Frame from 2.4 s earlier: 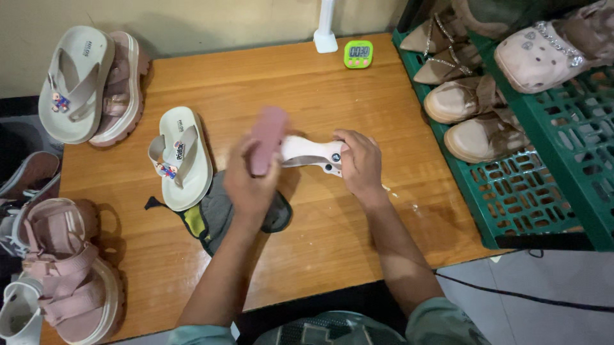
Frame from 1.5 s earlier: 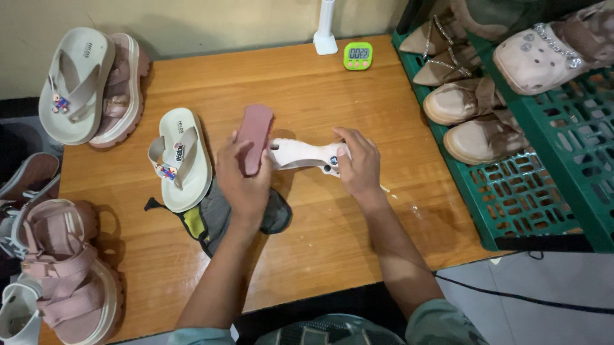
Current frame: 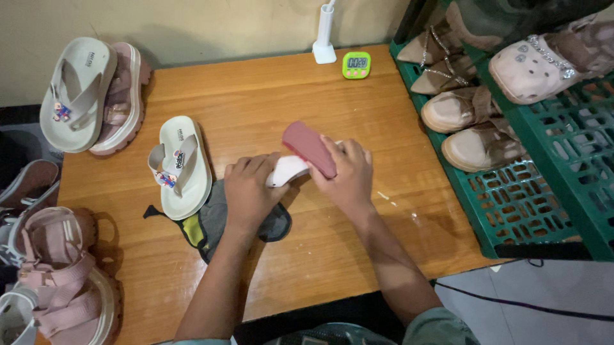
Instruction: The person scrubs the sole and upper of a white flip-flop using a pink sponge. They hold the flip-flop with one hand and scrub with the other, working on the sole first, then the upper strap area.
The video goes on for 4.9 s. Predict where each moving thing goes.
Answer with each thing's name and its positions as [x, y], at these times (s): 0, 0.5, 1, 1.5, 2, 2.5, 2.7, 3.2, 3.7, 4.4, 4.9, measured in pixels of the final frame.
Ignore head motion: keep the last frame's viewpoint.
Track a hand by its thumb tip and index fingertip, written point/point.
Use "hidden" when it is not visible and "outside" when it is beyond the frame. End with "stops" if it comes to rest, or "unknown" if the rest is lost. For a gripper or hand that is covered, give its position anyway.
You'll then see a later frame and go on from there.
pink scrub brush with red bristles: [310, 149] [329, 137] [334, 132] [350, 129] [351, 128] [349, 127] [307, 147] [320, 140] [326, 141] [320, 140] [309, 146]
left hand: [288, 186]/[279, 155] [287, 184]/[279, 156] [286, 183]/[279, 155] [292, 179]/[283, 154] [295, 179]/[287, 154] [297, 178]/[287, 156] [299, 178]/[287, 157] [297, 179]/[286, 156] [299, 181]/[289, 159] [295, 177]/[290, 159] [293, 180]/[291, 160]
right hand: [316, 164]/[328, 136] [331, 156]/[342, 127] [333, 148]/[350, 121] [343, 138]/[360, 116] [346, 138]/[362, 116] [344, 140]/[359, 116] [311, 166]/[320, 139] [323, 157]/[332, 132] [331, 155]/[336, 130] [325, 158]/[333, 132] [314, 163]/[320, 139]

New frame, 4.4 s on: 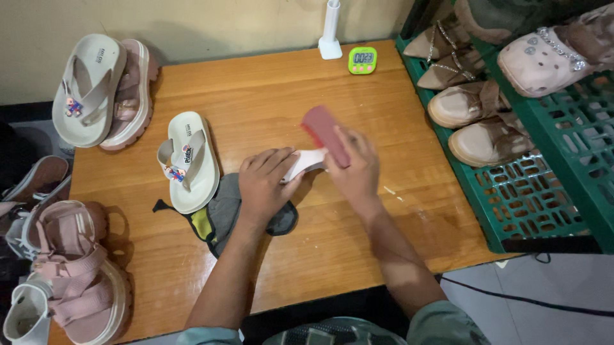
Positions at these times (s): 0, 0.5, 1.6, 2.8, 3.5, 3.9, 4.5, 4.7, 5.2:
pink scrub brush with red bristles: [326, 136] [315, 142] [356, 124] [315, 143] [332, 133] [336, 130] [326, 138] [356, 126] [340, 133]
small pinkish-white clog with charms: [310, 161] [309, 162] [317, 160] [310, 164] [315, 163] [323, 163] stops
left hand: [301, 173]/[296, 155] [299, 176]/[298, 156] [300, 175]/[297, 156] [302, 174]/[298, 159] [304, 173]/[299, 160] [313, 175]/[309, 163] stops
right hand: [332, 154]/[340, 128] [320, 159]/[327, 135] [352, 138]/[365, 114] [322, 159]/[324, 137] [333, 150]/[341, 128] [335, 147]/[344, 125] [329, 156]/[332, 133] [351, 139]/[363, 118] [341, 150]/[350, 127]

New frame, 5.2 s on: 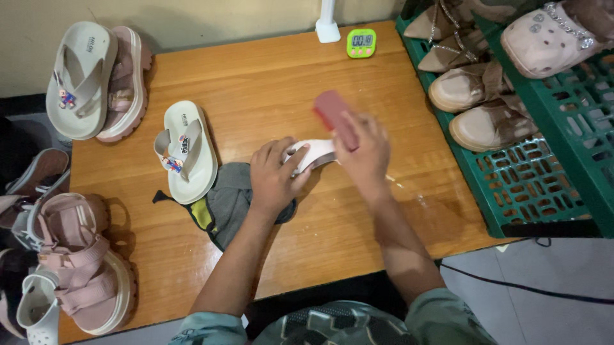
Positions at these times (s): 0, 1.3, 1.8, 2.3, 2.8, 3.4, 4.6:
pink scrub brush with red bristles: [337, 121] [335, 121] [351, 117] [363, 110] [352, 112] [381, 106] [372, 108]
small pinkish-white clog with charms: [321, 153] [321, 152] [319, 152] [332, 146] [351, 137] [358, 132] [353, 140]
left hand: [310, 169]/[307, 148] [309, 168]/[303, 151] [308, 172]/[299, 144] [300, 172]/[307, 142] [334, 160]/[336, 128] [329, 154]/[332, 127] [338, 164]/[338, 137]
right hand: [338, 138]/[347, 115] [338, 138]/[345, 116] [346, 131]/[356, 111] [360, 123]/[370, 105] [360, 125]/[368, 105] [373, 126]/[384, 101] [367, 120]/[380, 102]

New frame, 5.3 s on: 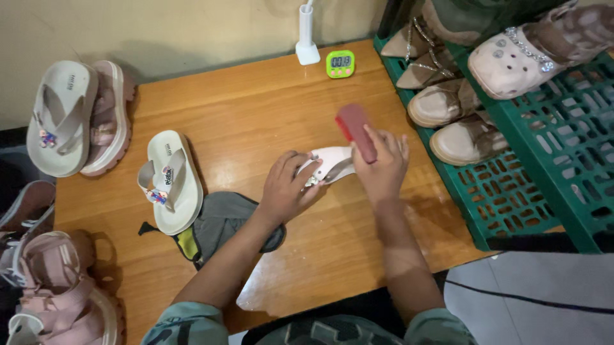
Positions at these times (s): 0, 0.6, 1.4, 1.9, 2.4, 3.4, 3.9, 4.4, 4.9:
pink scrub brush with red bristles: [357, 133] [334, 143] [346, 139] [340, 144] [348, 140] [367, 136] [354, 140] [345, 141] [336, 144]
right hand: [350, 147]/[360, 128] [339, 159]/[345, 138] [345, 153]/[352, 134] [346, 159]/[350, 140] [346, 153]/[351, 137] [361, 146]/[370, 132] [352, 154]/[357, 140] [347, 155]/[351, 141] [341, 158]/[344, 144]

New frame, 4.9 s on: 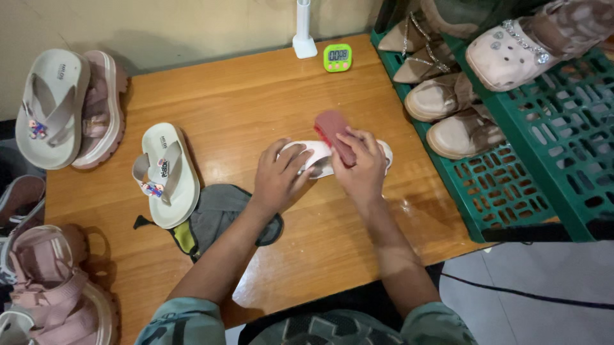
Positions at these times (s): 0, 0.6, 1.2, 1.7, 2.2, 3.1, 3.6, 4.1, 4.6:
pink scrub brush with red bristles: [336, 138] [371, 131] [354, 135] [343, 139] [357, 133] [363, 132] [364, 131] [370, 130] [373, 129]
left hand: [312, 172]/[311, 152] [310, 171]/[310, 153] [298, 169]/[316, 144] [302, 176]/[319, 148] [315, 182]/[318, 153] [314, 180]/[313, 151] [298, 177]/[298, 143] [285, 172]/[281, 160] [297, 178]/[288, 156]
right hand: [340, 152]/[344, 138] [365, 140]/[371, 126] [355, 144]/[363, 132] [348, 151]/[352, 138] [357, 142]/[362, 129] [357, 143]/[362, 129] [365, 139]/[373, 127] [369, 135]/[377, 123] [365, 138]/[372, 125]

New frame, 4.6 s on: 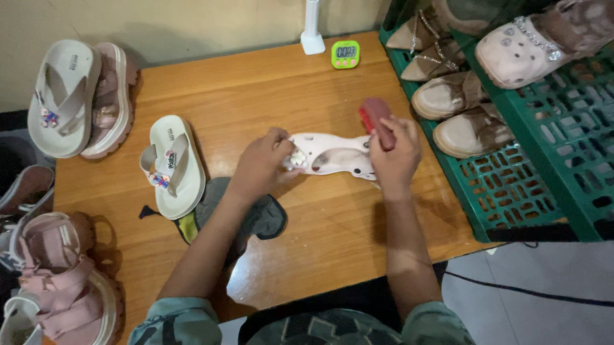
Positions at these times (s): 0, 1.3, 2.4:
pink scrub brush with red bristles: [379, 124] [359, 125] [374, 126]
left hand: [301, 172]/[292, 150] [316, 171]/[313, 142] [306, 177]/[318, 147]
right hand: [370, 133]/[378, 119] [358, 138]/[362, 124] [373, 139]/[377, 124]

